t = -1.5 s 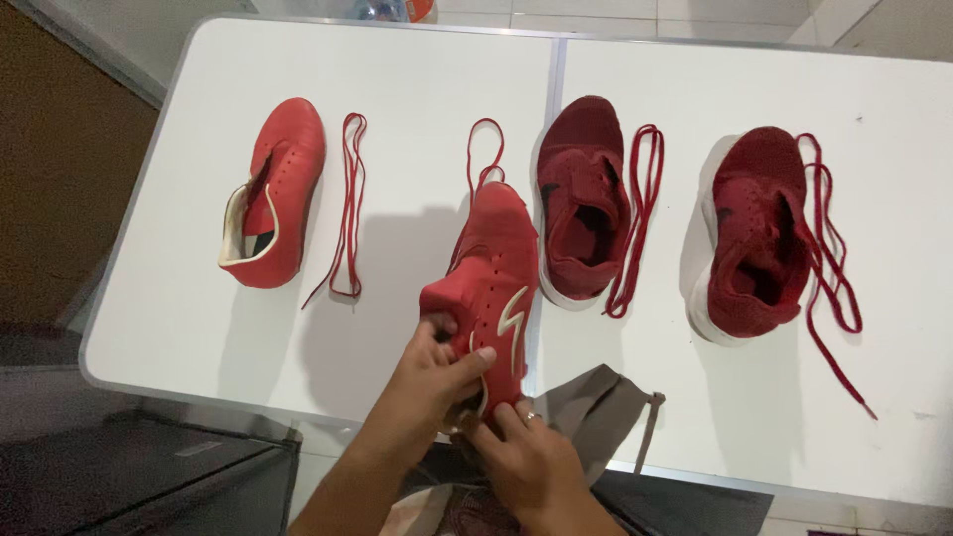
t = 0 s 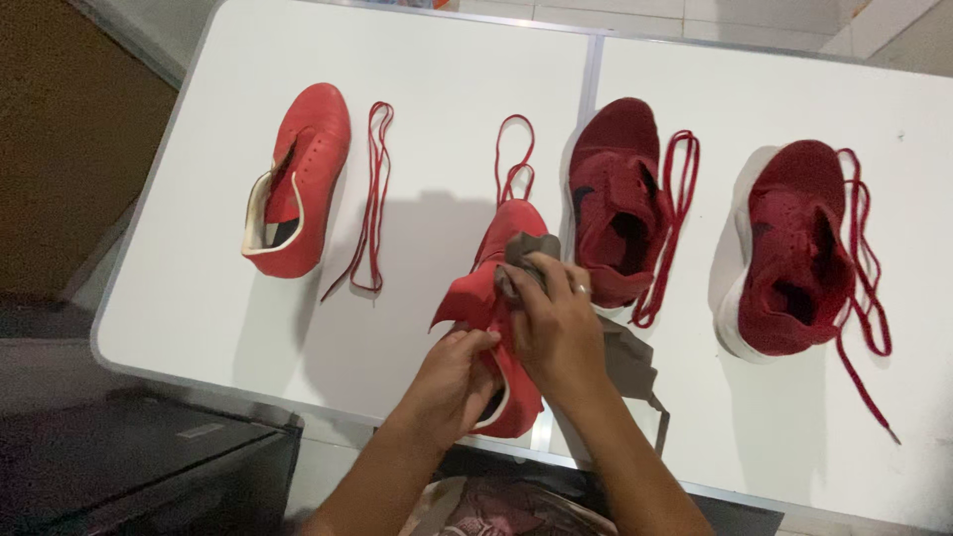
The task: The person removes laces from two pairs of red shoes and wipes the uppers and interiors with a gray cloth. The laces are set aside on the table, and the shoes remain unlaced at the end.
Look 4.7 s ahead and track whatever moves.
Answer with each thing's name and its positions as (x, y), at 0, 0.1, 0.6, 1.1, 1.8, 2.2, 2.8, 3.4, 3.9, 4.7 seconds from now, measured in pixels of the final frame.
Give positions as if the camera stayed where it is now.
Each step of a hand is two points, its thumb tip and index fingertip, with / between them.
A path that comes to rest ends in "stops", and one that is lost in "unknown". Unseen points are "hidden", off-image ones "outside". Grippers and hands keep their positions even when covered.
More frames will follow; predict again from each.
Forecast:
bright red soccer cleat with white logo: (499, 316) (496, 312) (506, 316) (514, 282) stops
gray cloth: (588, 328) (583, 328) (592, 376) (692, 370) (884, 467) (886, 468) (871, 452) (868, 443) (931, 467) (796, 397)
dark red shoelace: (864, 280) (864, 280) (864, 280) (864, 280) (864, 280) (872, 265) (906, 263) (893, 253) (881, 270) (881, 266)
left hand: (492, 332)/(492, 332) (490, 333)/(493, 327) (463, 303)/(494, 294) (495, 286)/(521, 275) (891, 415)/(934, 407) (913, 404)/(906, 395) outside outside (938, 390)/outside (479, 308)/(493, 289)
right hand: (521, 306)/(512, 262) (511, 323)/(512, 283) (535, 425)/(526, 377) (641, 394)/(664, 353) (947, 471)/outside outside/(939, 463) (935, 426)/(913, 412) (915, 416)/(900, 404) outside (817, 400)/(791, 376)

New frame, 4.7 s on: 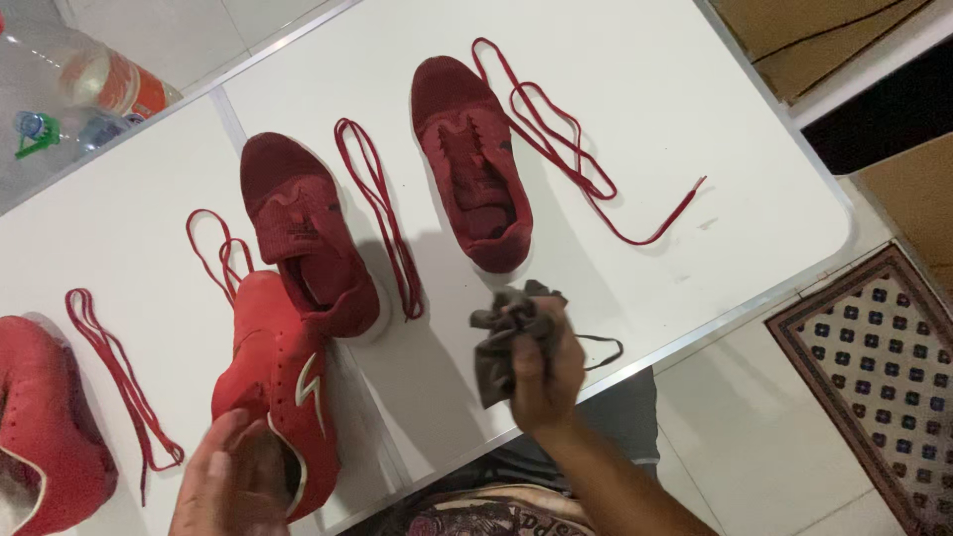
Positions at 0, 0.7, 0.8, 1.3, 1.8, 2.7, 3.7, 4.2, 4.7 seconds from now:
bright red soccer cleat with white logo: (280, 390) (269, 401) (266, 402) (257, 408) (265, 393) (272, 390) (270, 357) (300, 337) (273, 338)
gray cloth: (514, 339) (423, 424) (425, 421) (426, 420) (425, 417) (416, 421) (379, 418) (406, 385) (381, 396)
left hand: (241, 449)/(252, 416) (226, 444)/(312, 426) (235, 442)/(317, 429) (220, 451)/(310, 433) (234, 429)/(318, 426) (292, 431)/(326, 421) (281, 454)/(323, 454) (240, 492)/(274, 434) (188, 439)/(249, 393)
right hand: (522, 334)/(508, 318) (299, 494)/(298, 421) (307, 480)/(311, 408) (317, 457)/(325, 404) (334, 437)/(341, 391) (322, 452)/(334, 411) (306, 471)/(336, 397) (363, 434)/(374, 375) (327, 441)/(331, 400)

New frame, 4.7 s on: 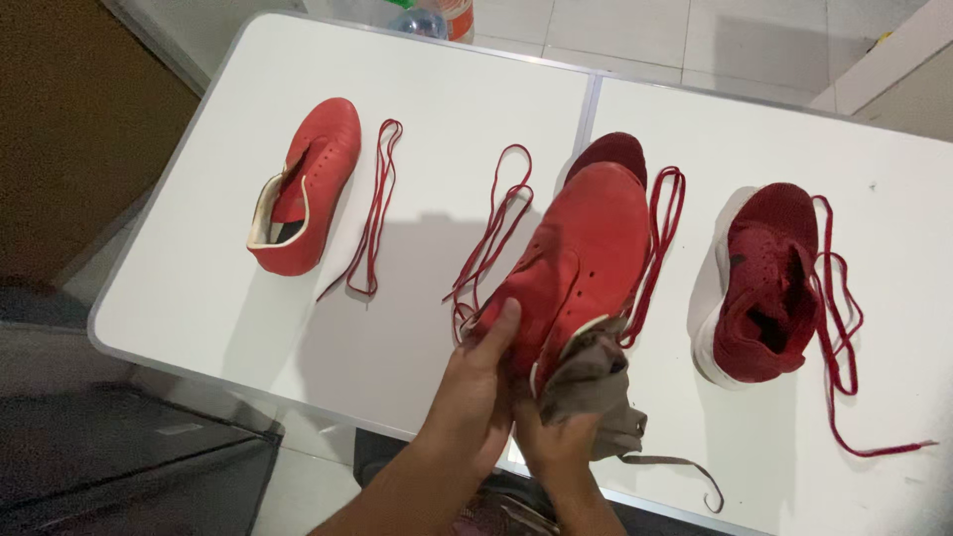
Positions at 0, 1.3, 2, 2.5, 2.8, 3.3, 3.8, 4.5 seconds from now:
bright red soccer cleat with white logo: (569, 283) (540, 335) (540, 340) (518, 347) (530, 347) (525, 334) (533, 346) (527, 349)
gray cloth: (593, 387) (622, 310) (608, 334) (572, 348) (592, 316) (561, 306) (646, 299) (638, 309)
left hand: (509, 310)/(535, 309) (540, 396)/(554, 398) (501, 371)/(539, 347) (520, 429)/(516, 377) (523, 438)/(510, 365) (531, 449)/(526, 326) (620, 480)/(564, 332) (579, 487)/(548, 338)
right hand: (519, 382)/(547, 356) (613, 321)/(636, 289) (600, 344)/(617, 321) (556, 361)/(563, 337) (590, 330)/(603, 300) (561, 322)/(560, 288) (653, 291)/(669, 264) (633, 289)/(651, 249)

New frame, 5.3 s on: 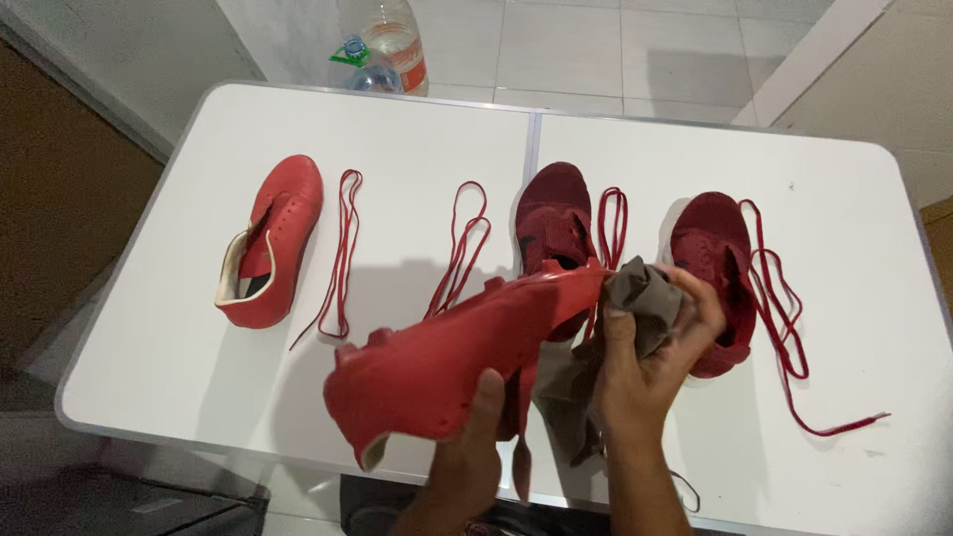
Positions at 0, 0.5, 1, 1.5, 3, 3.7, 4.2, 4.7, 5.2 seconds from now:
bright red soccer cleat with white logo: (454, 354) (461, 364) (473, 369) (472, 368) (510, 345) (491, 333) (474, 331) (505, 358) (500, 334)
gray cloth: (610, 335) (508, 342) (569, 309) (544, 313) (556, 302) (586, 318) (573, 374) (563, 282) (574, 395)
left hand: (482, 383)/(504, 373) (455, 408)/(524, 377) (459, 428)/(519, 368) (483, 427)/(514, 368) (397, 393)/(516, 386) (369, 335)/(486, 308) (362, 346)/(474, 313) (390, 360)/(508, 321) (378, 348)/(495, 315)
right hand: (617, 311)/(662, 281) (514, 362)/(507, 337) (568, 319)/(574, 290) (544, 330)/(548, 304) (564, 322)/(561, 297) (582, 333)/(582, 303) (515, 360)/(513, 339) (566, 301)/(555, 270) (549, 432)/(547, 408)

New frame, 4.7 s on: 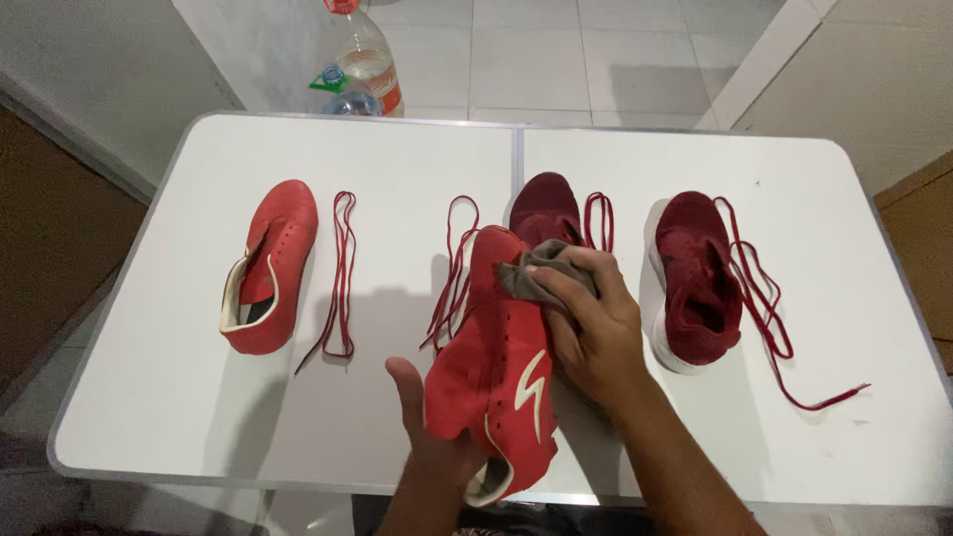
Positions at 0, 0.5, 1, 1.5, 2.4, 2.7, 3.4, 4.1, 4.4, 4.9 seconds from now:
bright red soccer cleat with white logo: (496, 360) (490, 336) (529, 347) (526, 357) (482, 351) (484, 346) (521, 308) (569, 277) (556, 274) (561, 274)
gray cloth: (548, 283) (564, 393) (596, 325) (578, 283) (556, 335) (547, 343) (569, 337) (647, 286) (578, 308) (611, 301)
left hand: (383, 368)/(497, 325) (371, 357)/(484, 318) (418, 366)/(529, 322) (586, 452)/(548, 364) (590, 422)/(561, 309) (586, 424)/(565, 324) (610, 387)/(598, 330) (593, 281)/(626, 302) (604, 297)/(616, 295) (624, 354)/(623, 317)
right hand: (552, 302)/(540, 272) (542, 432)/(539, 408) (592, 336)/(595, 307) (570, 325)/(569, 279) (551, 365)/(551, 331) (545, 373)/(532, 336) (573, 363)/(568, 324) (639, 303)/(640, 263) (582, 336)/(573, 290) (599, 323)/(608, 281)

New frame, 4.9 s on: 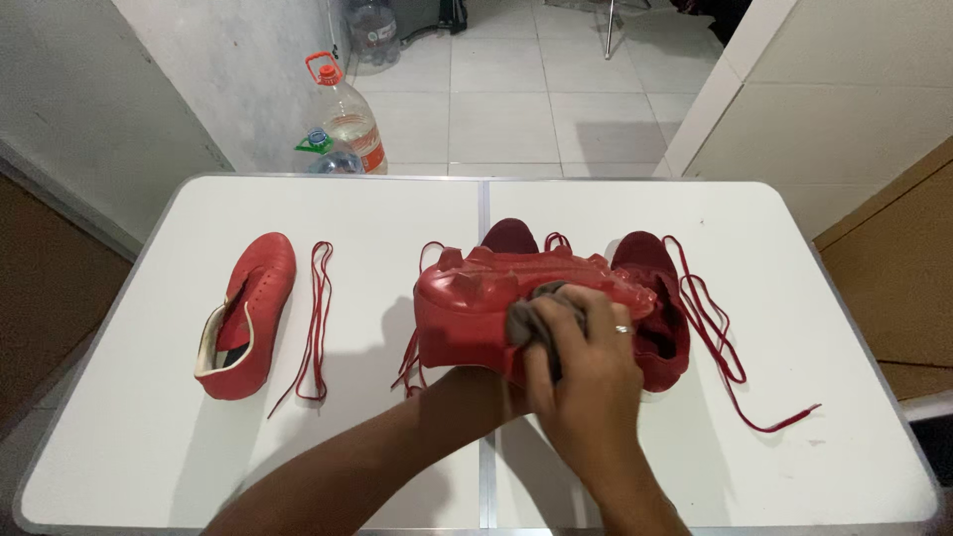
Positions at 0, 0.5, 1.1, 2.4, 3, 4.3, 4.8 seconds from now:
bright red soccer cleat with white logo: (514, 305) (508, 303) (455, 338) (352, 315) (357, 302) stops
gray cloth: (543, 319) (582, 302) (536, 346) (527, 419) (530, 427) (744, 497) (744, 461)
left hand: (571, 373)/(570, 340) (551, 349)/(550, 329) (534, 422)/(527, 366) (333, 245)/(368, 263) (364, 304)/(326, 288) (795, 430)/(797, 419) (765, 395)/(761, 393)
right hand: (536, 339)/(539, 301) (569, 319)/(572, 280) (536, 366)/(520, 327) (506, 462)/(499, 436) (508, 465)/(505, 442) (843, 503)/(828, 476) (819, 453)/(800, 433)

